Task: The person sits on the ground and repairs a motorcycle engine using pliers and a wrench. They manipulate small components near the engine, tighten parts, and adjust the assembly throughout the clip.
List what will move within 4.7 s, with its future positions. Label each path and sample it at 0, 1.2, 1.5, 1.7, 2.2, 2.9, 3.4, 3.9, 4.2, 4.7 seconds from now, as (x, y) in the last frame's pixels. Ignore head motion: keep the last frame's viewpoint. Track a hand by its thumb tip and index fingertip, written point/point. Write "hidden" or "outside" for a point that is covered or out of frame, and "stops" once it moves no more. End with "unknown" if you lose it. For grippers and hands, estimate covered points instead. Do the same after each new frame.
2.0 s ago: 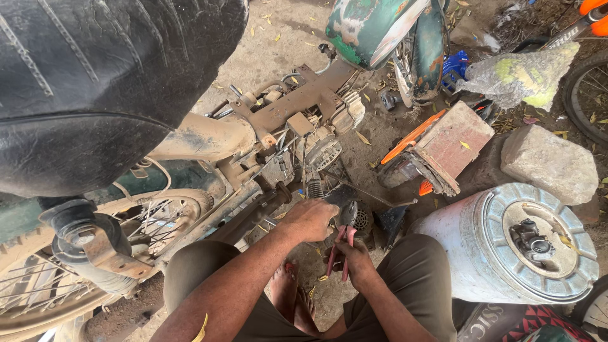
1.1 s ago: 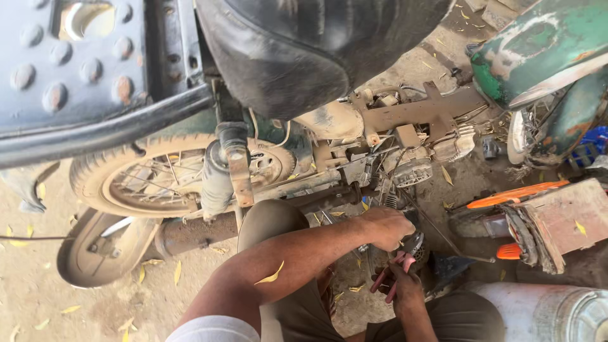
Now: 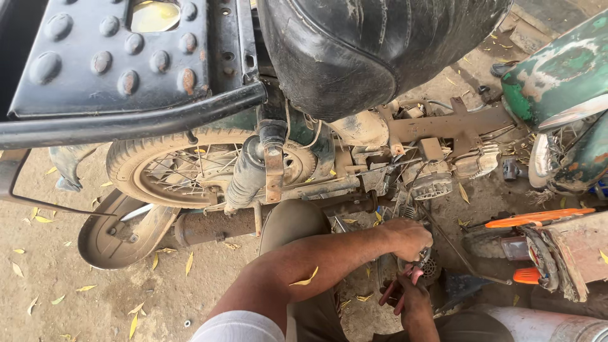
red-handled pliers: (412, 275) (409, 276) (401, 277) (399, 277) stops
left hand: (412, 258)/(418, 252) (400, 251)/(407, 251) (391, 254)/(398, 252) (389, 255)/(396, 250) (388, 256)/(395, 249) (388, 262)/(392, 249) (389, 260)/(391, 250) (388, 261)/(391, 252) (385, 264)/(390, 254) (386, 254)/(395, 255)
right hand: (402, 275)/(397, 277) (398, 276)/(393, 276) (392, 280)/(386, 279) (388, 279)/(384, 279) (383, 279)/(380, 279) (384, 278)/(379, 278) (384, 279)/(379, 281) stops

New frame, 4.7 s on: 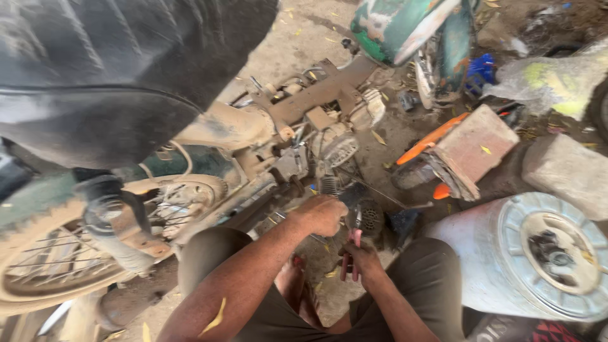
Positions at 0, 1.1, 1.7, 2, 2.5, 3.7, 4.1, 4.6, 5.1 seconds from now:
small metal engine part: (343, 222) hidden hidden (343, 220) (342, 220) (344, 207) (338, 195) (341, 195) (340, 200)
left hand: (332, 225)/(341, 221) (330, 226)/(332, 225) (331, 225)/(334, 226) (335, 225)/(337, 221) (335, 224)/(331, 222) (341, 212)/(337, 206) (341, 200)/(336, 194) (342, 200)/(339, 193) (346, 203)/(342, 196)
right hand: (346, 244)/(344, 249) (340, 245)/(335, 249) (341, 246)/(338, 247) (343, 245)/(340, 247) (342, 244)/(339, 248) (342, 241)/(340, 241) (343, 235)/(340, 235) stops

